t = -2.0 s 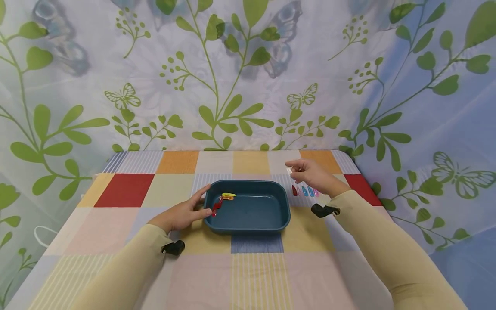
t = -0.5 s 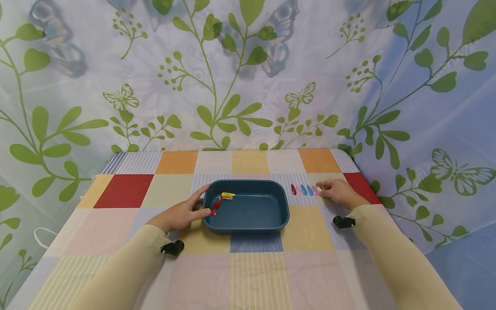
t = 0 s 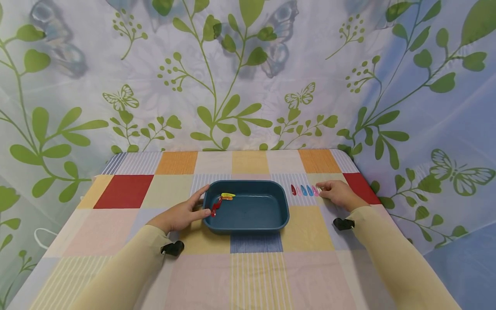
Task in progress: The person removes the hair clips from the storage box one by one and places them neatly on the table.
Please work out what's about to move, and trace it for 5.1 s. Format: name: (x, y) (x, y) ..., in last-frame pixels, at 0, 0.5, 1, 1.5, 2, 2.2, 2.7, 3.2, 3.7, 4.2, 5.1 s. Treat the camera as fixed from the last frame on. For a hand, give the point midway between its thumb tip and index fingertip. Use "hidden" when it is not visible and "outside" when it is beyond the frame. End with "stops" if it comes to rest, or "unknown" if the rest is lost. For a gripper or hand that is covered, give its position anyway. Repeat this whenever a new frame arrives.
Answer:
right hand: (323, 190) (322, 191) (323, 190) (323, 190) (324, 185) (319, 179) (278, 174) (244, 183) (223, 195) (219, 203) (216, 212)

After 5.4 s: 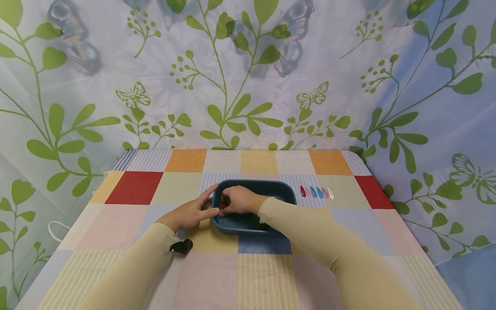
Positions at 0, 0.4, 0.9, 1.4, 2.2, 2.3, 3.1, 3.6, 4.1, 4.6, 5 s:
red hair clip: (222, 208) (223, 206) (225, 203) (227, 201) (227, 199) (229, 197) (263, 175) (308, 167) (331, 176) (335, 186) (335, 191)
right hand: (225, 211) (224, 210) (227, 208) (228, 207) (228, 203) (229, 201) (265, 175) (311, 167) (335, 176) (339, 187) (339, 191)

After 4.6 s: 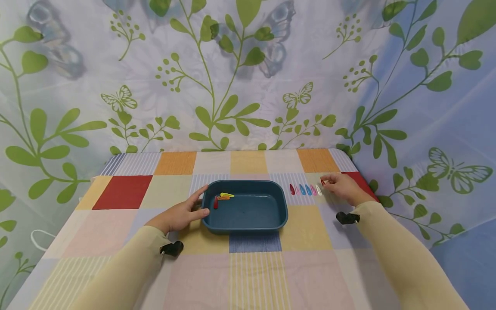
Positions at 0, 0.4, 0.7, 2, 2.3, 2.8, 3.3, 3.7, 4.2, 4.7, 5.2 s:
right hand: (327, 184) (326, 188) (326, 189) (326, 190) (326, 190) (326, 189) (327, 189) (330, 184) (295, 170) (253, 176) (232, 184)

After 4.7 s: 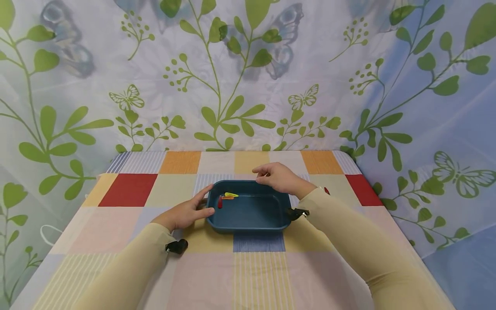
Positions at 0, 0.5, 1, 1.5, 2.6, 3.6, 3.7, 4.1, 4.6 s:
right hand: (258, 176) (238, 184) (227, 192) (225, 200) (221, 207) (218, 211) (219, 210) (222, 208) (223, 201)

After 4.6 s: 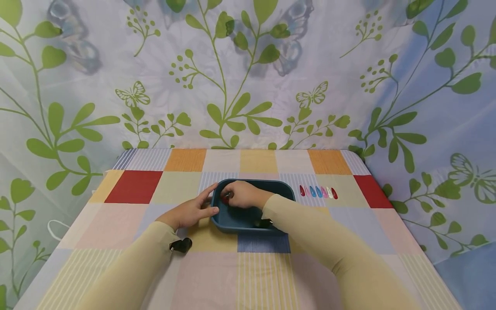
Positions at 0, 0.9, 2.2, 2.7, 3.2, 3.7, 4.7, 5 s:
red hair clip: (228, 196) (252, 182) (339, 183) (341, 190) stops
right hand: (228, 200) (253, 181) (342, 182) (344, 190) stops

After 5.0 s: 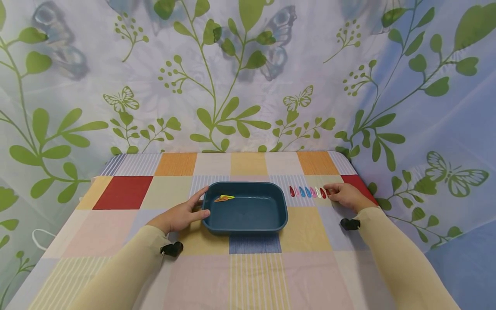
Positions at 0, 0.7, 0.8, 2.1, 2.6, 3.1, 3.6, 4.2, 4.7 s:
right hand: (331, 193) (334, 188) (331, 182) (224, 201) (222, 205) stops

